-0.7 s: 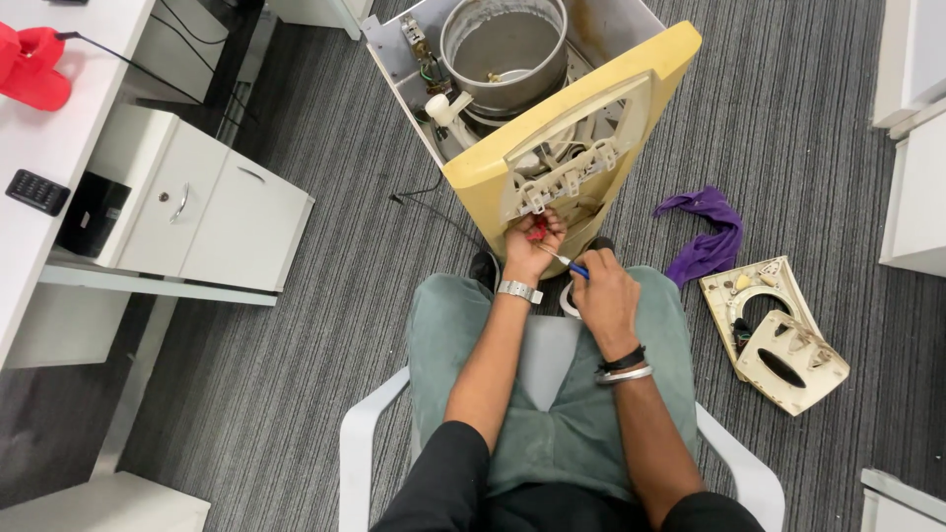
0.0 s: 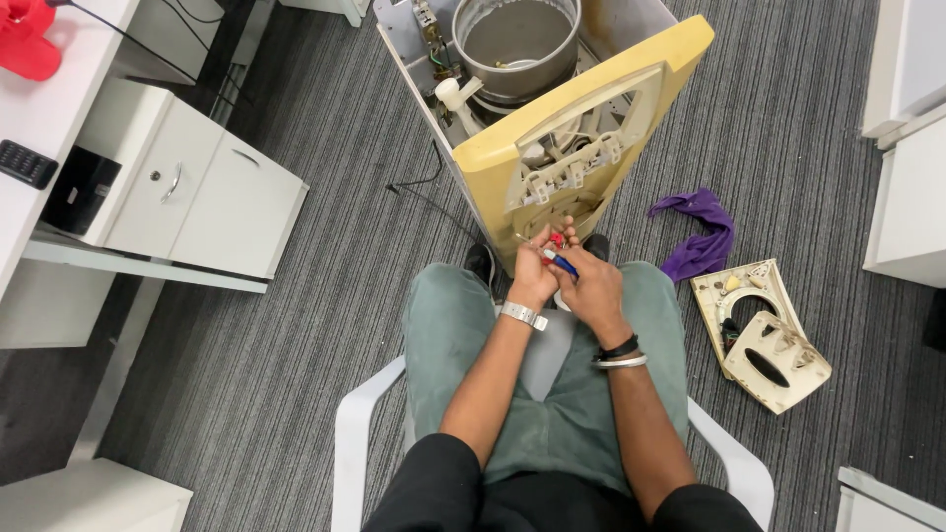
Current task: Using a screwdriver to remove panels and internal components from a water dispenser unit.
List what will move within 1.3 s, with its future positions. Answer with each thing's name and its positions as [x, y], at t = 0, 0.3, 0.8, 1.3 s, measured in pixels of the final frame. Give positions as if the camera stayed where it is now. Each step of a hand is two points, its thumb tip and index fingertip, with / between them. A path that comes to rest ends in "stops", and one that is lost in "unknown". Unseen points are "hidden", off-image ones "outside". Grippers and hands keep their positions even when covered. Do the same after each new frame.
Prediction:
blue-handled screwdriver: [556, 259] [617, 250] [647, 239] [724, 173]
red plastic tap lever: [557, 238] [579, 245] [607, 240] [658, 194]
left hand: [547, 224]/[569, 221] [549, 229]/[571, 226] [545, 227]/[572, 208] [552, 288]/[558, 292]
right hand: [551, 267]/[554, 252] [595, 239]/[596, 237] [635, 234]/[629, 235] [698, 178]/[689, 181]

